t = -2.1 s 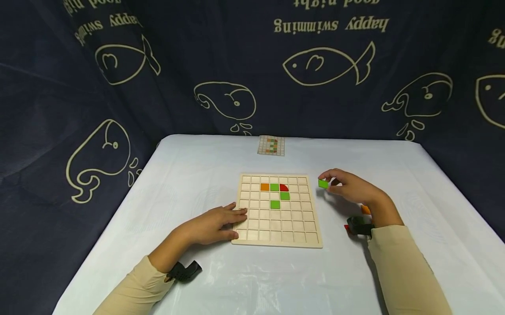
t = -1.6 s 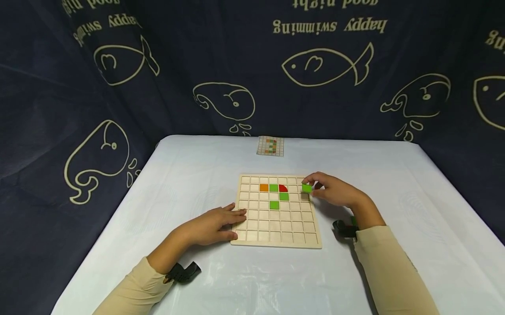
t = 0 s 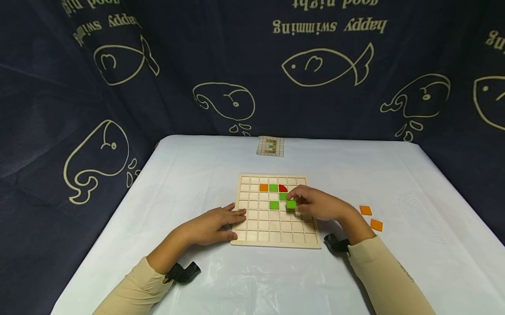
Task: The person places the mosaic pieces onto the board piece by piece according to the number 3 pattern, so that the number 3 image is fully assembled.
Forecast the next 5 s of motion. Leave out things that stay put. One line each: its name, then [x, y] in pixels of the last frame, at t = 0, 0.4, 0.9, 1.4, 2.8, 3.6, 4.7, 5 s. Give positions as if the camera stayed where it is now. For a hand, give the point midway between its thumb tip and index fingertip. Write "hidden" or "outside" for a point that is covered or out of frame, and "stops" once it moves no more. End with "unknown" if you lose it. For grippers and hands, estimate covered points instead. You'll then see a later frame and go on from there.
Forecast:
green square tile: [291, 204] [288, 208] [287, 210] [285, 213] stops
right hand: [292, 205] [289, 210] [288, 212] [286, 215] [295, 208] [358, 196] [367, 211] [366, 212]

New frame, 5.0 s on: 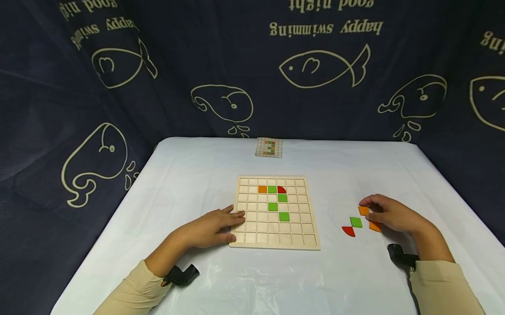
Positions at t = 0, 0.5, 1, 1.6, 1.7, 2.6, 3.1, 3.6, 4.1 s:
orange square tile: [364, 211] [364, 210] [364, 209] [364, 209] [364, 209] [360, 202] [353, 199] [343, 195] [327, 193]
right hand: [365, 213] [365, 213] [365, 213] [365, 213] [365, 212] [360, 204] [352, 200] [344, 198] [330, 195]

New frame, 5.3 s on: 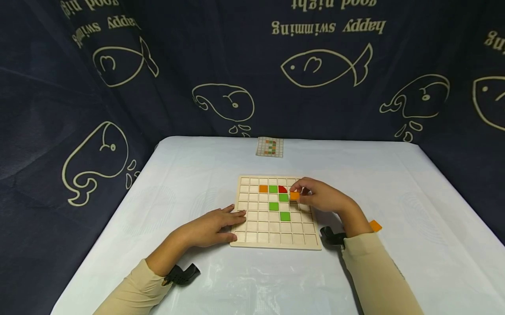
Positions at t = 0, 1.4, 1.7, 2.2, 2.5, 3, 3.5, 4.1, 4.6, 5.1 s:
orange square tile: [294, 196] [285, 206] stops
right hand: [296, 197] [285, 207] [284, 207] [286, 205] [296, 199] [326, 200] [354, 209] [364, 218] [361, 221] [358, 223]

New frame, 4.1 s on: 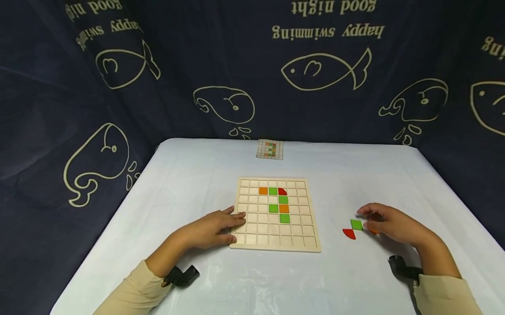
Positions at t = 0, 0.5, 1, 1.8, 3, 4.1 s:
green square tile: [357, 225] [357, 225] [357, 225] [356, 224] [354, 218] [308, 203]
right hand: [363, 221] [360, 224] [358, 225] [359, 227] [356, 221] [309, 207]

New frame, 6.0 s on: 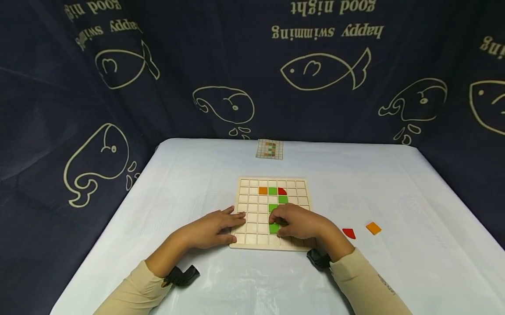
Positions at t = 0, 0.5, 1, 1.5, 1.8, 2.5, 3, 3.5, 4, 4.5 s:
right hand: [274, 232] [274, 231] [274, 230] [282, 224] [308, 217] [354, 229] [351, 235] [350, 232] [352, 228] [353, 227]

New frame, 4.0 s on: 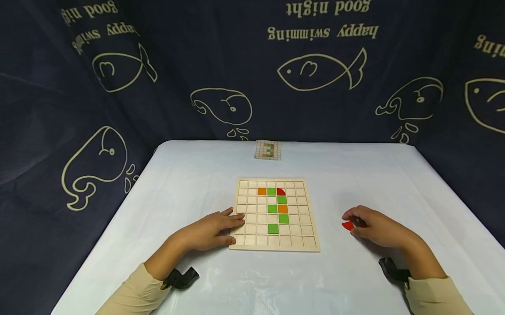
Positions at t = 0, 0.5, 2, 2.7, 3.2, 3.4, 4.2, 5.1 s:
red quarter-circle tile: [348, 226] [348, 225] [348, 225] [345, 220] [328, 215] [320, 215] [295, 224] [283, 228]
right hand: [350, 228] [351, 226] [349, 228] [346, 223] [331, 218] [322, 218] [294, 226] [283, 231]

